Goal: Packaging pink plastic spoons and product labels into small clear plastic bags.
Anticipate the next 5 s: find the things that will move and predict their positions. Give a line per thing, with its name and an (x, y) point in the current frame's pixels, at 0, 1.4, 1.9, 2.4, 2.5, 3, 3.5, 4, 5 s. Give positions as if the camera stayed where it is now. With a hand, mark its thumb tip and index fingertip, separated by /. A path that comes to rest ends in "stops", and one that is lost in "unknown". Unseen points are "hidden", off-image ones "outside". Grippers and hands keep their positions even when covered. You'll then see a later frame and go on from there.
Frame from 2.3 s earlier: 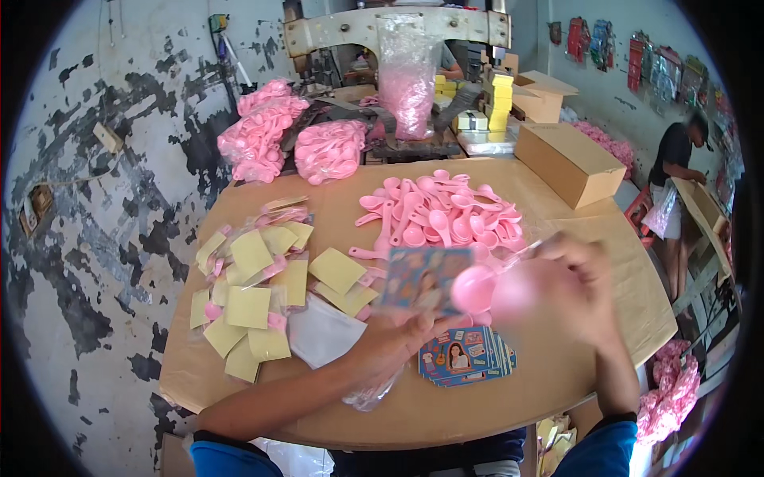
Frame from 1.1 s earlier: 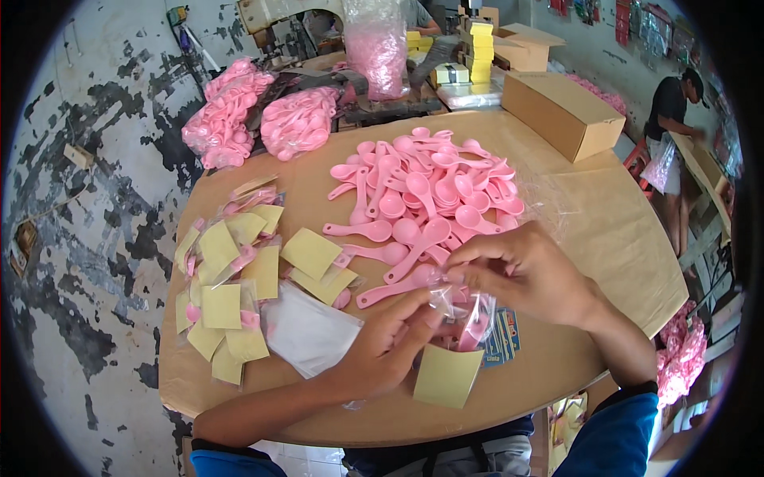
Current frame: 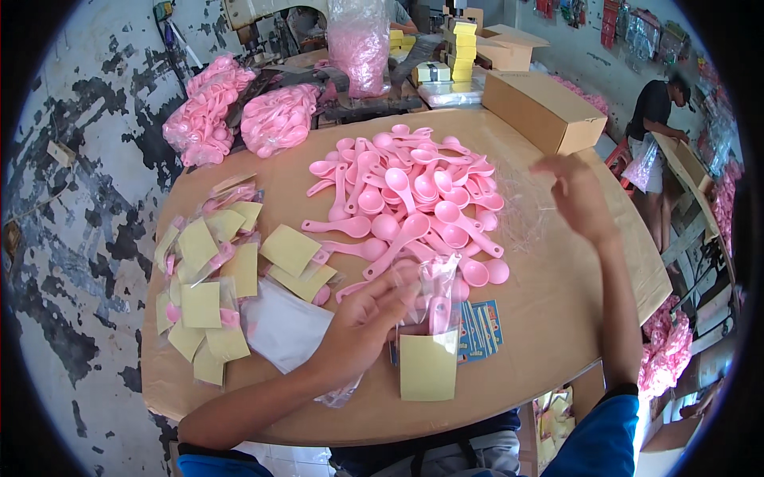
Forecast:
clear bag with pink spoon and label: (430, 343) (438, 342) (448, 349) (453, 335) (458, 324) (450, 336) (455, 348) (455, 358) (449, 342)
left hand: (402, 284)/(416, 268) (406, 306)/(427, 294) (413, 325)/(415, 331) (444, 340)/(422, 290) (446, 336)/(423, 274) (440, 332)/(447, 300) (438, 343)/(448, 311) (438, 352)/(440, 301) (440, 336)/(435, 279)
right hand: (563, 177)/(546, 172) (469, 296)/(451, 288) (481, 311)/(468, 317) (466, 313)/(465, 301) (467, 301)/(467, 293) (458, 300)/(450, 274) (476, 314)/(473, 305) (459, 317)/(457, 308) (457, 298)/(451, 275)

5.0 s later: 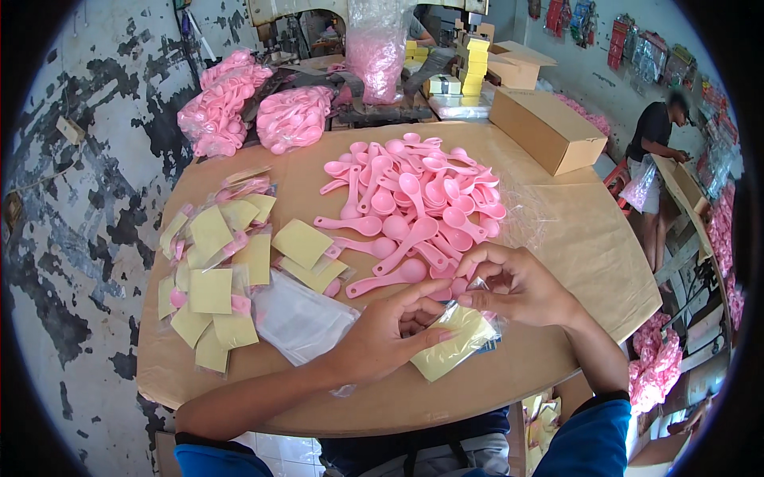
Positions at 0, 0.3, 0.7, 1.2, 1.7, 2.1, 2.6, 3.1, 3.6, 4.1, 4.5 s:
clear bag with pink spoon and label: (455, 337) (456, 328) (455, 326) (453, 333) (458, 347) (449, 315) (435, 343) (442, 339) (448, 346) (452, 343) (490, 301)
left hand: (447, 331)/(444, 278) (443, 309)/(446, 291) (435, 302)/(440, 306) (446, 317)/(451, 308) (455, 345)/(454, 316) (447, 324)/(447, 299) (427, 296)/(436, 282) (428, 298)/(438, 284) (421, 311)/(436, 313) (445, 333)/(417, 320) (460, 327)/(426, 317)
right hand: (466, 295)/(462, 274) (469, 284)/(467, 262) (466, 279)/(471, 256) (463, 289)/(462, 260) (474, 314)/(475, 303) (536, 267)/(488, 243) (462, 303)/(450, 287) (474, 295)/(454, 280) (485, 310)/(474, 310) (498, 307)/(483, 308) (500, 270)/(494, 256)

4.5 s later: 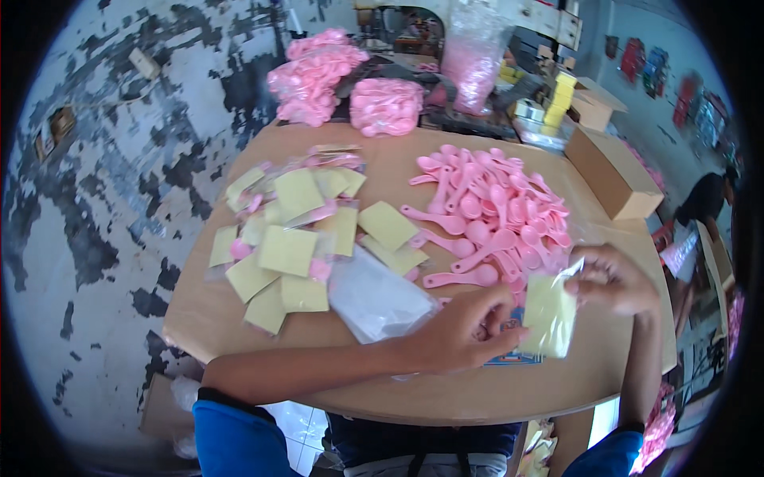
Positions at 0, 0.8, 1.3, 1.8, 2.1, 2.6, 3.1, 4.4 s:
clear bag with pink spoon and label: (550, 311) (298, 198) stops
small clear plastic bag: hidden (385, 272) (515, 284) (438, 217) (422, 205) (409, 208) (440, 236) (484, 284)
blue label card with yellow back: hidden hidden (494, 331) (487, 320) (505, 269) (500, 253) (502, 264) (485, 282)
left hand: (520, 331)/(491, 317) (503, 386)/(468, 368) (509, 292)/(485, 302) (477, 250)/(484, 252) (453, 225)/(465, 231) (445, 219)/(459, 219) (455, 225)/(462, 219) (486, 269)/(500, 254)
right hand: (562, 286)/(558, 273) (424, 286)/(423, 281) (529, 266)/(520, 269) (508, 317)/(510, 300) (518, 281)/(515, 272) (514, 266)/(504, 264) (510, 275)/(507, 275) (497, 292)/(489, 279)

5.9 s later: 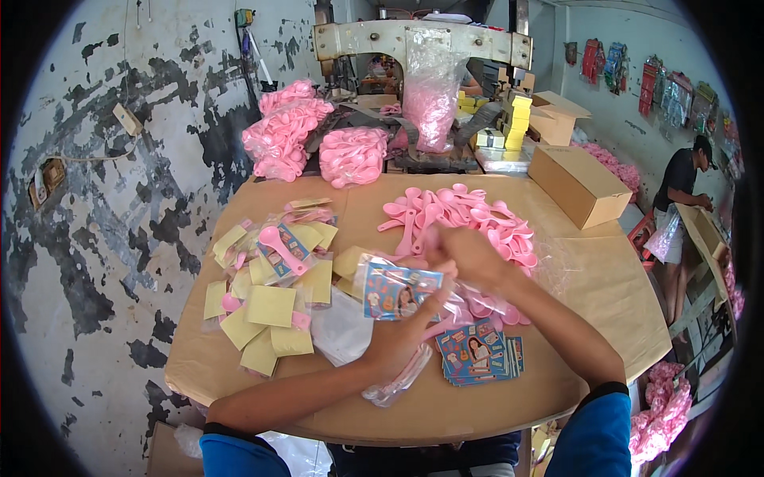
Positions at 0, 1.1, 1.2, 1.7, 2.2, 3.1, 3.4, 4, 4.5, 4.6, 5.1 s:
small clear plastic bag: (418, 295) (426, 291) (422, 293) (434, 301) (435, 303) (435, 296) (435, 299) (539, 265) (463, 309) (479, 316) (477, 345)
blue label card with yellow back: (402, 293) (402, 292) (397, 294) (402, 300) (403, 303) (397, 295) (398, 298) (528, 271) (467, 322) (479, 341) (478, 366)
pink plastic spoon: (432, 242) (484, 285) (473, 288) (499, 303) (489, 304) (502, 294) (496, 301) (536, 270) (460, 297) (476, 315) (475, 334)
left hand: (445, 288)/(440, 264) (438, 283)/(443, 265) (442, 287)/(447, 269) (453, 310)/(454, 291) (454, 312)/(451, 288) (448, 303)/(448, 283) (454, 310)/(451, 290) (465, 311)/(435, 254) (476, 335)/(480, 309) (482, 354)/(489, 330) (457, 313)/(466, 301)
right hand: (435, 256)/(434, 246) (522, 265)/(505, 272) (514, 275)/(500, 278) (525, 271)/(517, 261) (498, 309)/(505, 270) (513, 300)/(512, 264) (522, 299)/(519, 255) (586, 230)/(576, 184) (504, 237)/(511, 192) (501, 264)/(500, 222) (500, 294)/(498, 267)

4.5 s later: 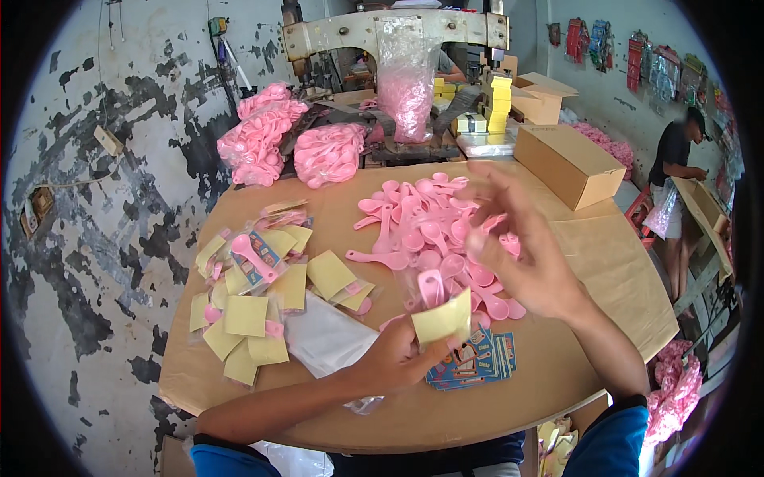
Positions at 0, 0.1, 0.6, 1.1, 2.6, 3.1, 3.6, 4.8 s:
small clear plastic bag: (438, 308) (453, 316) (455, 347) (448, 379) (459, 356) (458, 359) (458, 360) (452, 356)
blue label card with yellow back: (443, 322) (454, 344) (458, 370) (444, 395) (457, 379) (456, 383) (455, 385) (449, 384)
pink plastic spoon: (433, 295) (449, 315) (452, 335) (452, 357) (459, 342) (456, 347) (458, 348) (451, 346)
left hand: (454, 336)/(458, 307) (461, 356)/(470, 328) (432, 312)/(443, 298) (437, 333)/(446, 327) (436, 312)/(448, 309) (442, 318)/(457, 325) (442, 320)/(457, 326) (435, 313)/(450, 323)
right hand: (469, 227)/(473, 174) (470, 257)/(466, 210) (477, 289)/(470, 260) (463, 323)/(458, 301) (616, 317)/(607, 307) (442, 468)/(436, 460) (439, 471)/(434, 462) (437, 469)/(431, 466)

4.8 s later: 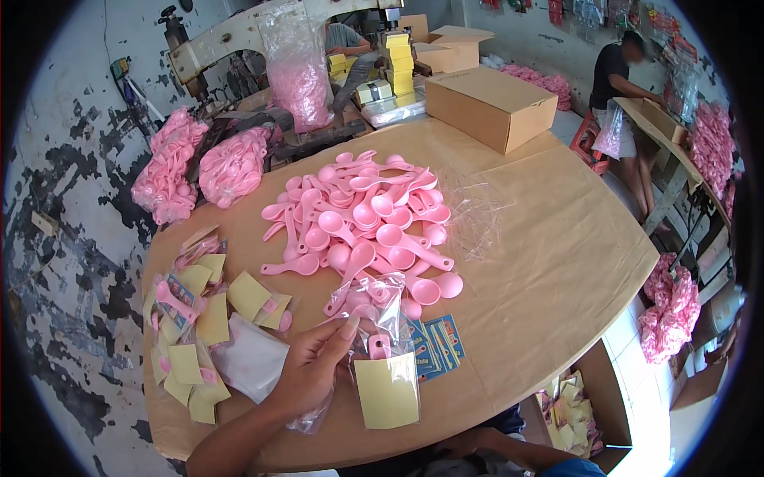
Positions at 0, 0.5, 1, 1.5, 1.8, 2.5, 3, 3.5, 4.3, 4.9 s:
small clear plastic bag: (383, 360) (385, 359) (388, 361) (387, 362) (389, 362) (390, 351) (396, 367) (396, 367) (409, 376) (444, 310)
blue label card with yellow back: (387, 391) (388, 391) (389, 392) (389, 394) (392, 389) (395, 376) (398, 376) (397, 377) (412, 386) (448, 318)
pink plastic spoon: (380, 349) (382, 351) (385, 351) (388, 353) (388, 346) (383, 337) (386, 339) (391, 334) (393, 342) hidden
left hand: (348, 319)/(374, 324) (347, 323)/(375, 326) (354, 325)/(382, 328) (358, 324)/(387, 328) (357, 319)/(384, 324) (348, 318)/(375, 313) (363, 338)/(381, 316) (358, 338)/(380, 336) (386, 363)/(389, 354) (397, 372)/(367, 368)
right hand: (439, 452)/(433, 449) (437, 445)/(437, 441) (440, 447)/(434, 443) (441, 451)/(438, 445) outside (393, 331)/(378, 321) (413, 324)/(389, 313) (428, 332)/(410, 337) (429, 332)/(417, 343) (417, 283)/(424, 276)

